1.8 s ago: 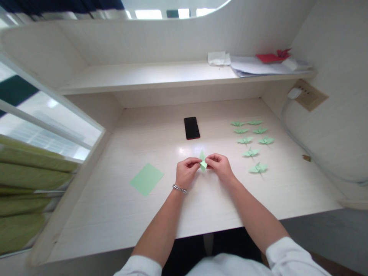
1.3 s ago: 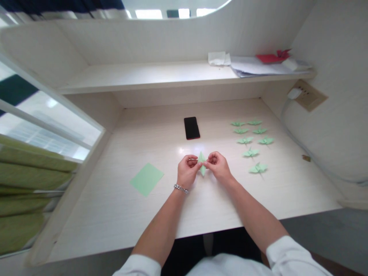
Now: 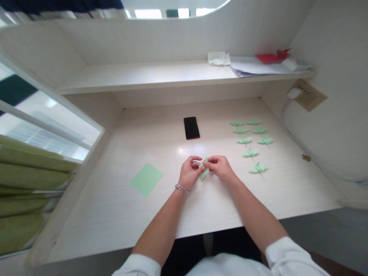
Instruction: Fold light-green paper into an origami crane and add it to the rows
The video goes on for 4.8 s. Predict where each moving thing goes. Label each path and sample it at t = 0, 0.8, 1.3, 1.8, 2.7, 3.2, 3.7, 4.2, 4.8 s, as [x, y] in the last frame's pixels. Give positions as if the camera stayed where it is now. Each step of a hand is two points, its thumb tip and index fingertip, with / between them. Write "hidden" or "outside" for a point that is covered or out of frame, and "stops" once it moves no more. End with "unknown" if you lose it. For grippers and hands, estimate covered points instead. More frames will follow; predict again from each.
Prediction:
left hand: [208, 167]/[201, 160] [209, 171]/[203, 163] [204, 164]/[200, 159] stops

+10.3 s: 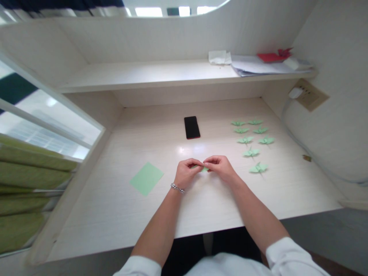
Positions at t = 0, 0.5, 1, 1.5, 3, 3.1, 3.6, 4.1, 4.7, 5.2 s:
partly folded light-green paper crane: [205, 169] [201, 165] [202, 165] [203, 165] [202, 160] stops
left hand: [203, 167]/[202, 165] [199, 163]/[199, 159] stops

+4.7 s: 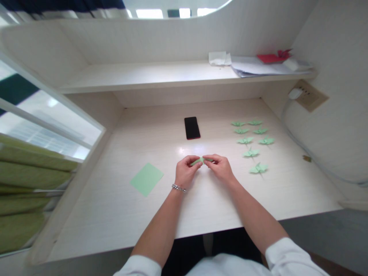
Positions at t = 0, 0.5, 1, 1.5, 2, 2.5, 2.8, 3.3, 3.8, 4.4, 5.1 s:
partly folded light-green paper crane: [201, 161] [201, 161] [203, 164] [204, 168] [204, 168] [204, 167] [204, 167] [204, 167] [203, 166] [203, 165] [200, 156]

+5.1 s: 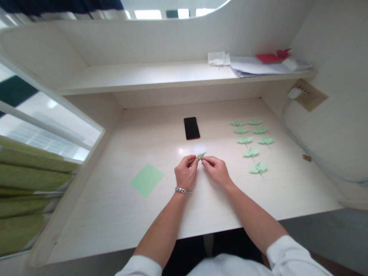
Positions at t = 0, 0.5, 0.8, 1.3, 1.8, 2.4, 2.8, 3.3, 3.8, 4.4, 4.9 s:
partly folded light-green paper crane: [201, 156] [204, 154] [203, 158] [202, 165] [204, 167] [205, 169] [204, 169] [204, 167] stops
left hand: [199, 160]/[196, 157] [206, 170]/[206, 154] [199, 162]/[196, 154] [205, 166]/[203, 164] [204, 167]/[203, 166] [204, 168]/[203, 166] [203, 168]/[204, 167] [202, 167]/[202, 163] [204, 167]/[200, 162] [205, 166]/[201, 160] [203, 166]/[198, 160]
right hand: [204, 162]/[201, 159] [207, 158]/[206, 156] [208, 160]/[207, 159] [205, 165]/[204, 165] stops

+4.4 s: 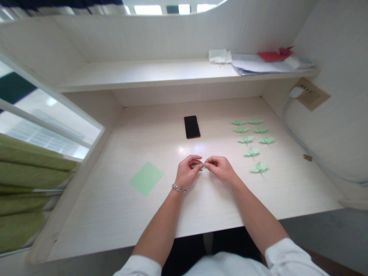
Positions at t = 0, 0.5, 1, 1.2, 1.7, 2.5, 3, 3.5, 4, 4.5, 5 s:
partly folded light-green paper crane: [204, 167] [203, 165] [203, 166] [204, 166] [202, 160] [202, 159] [202, 158] [202, 157] [202, 156] stops
right hand: [206, 165]/[204, 166] [206, 164]/[205, 165] [205, 165]/[205, 166] [206, 164]/[206, 166] [206, 159]/[206, 162] [204, 160]/[204, 159] stops

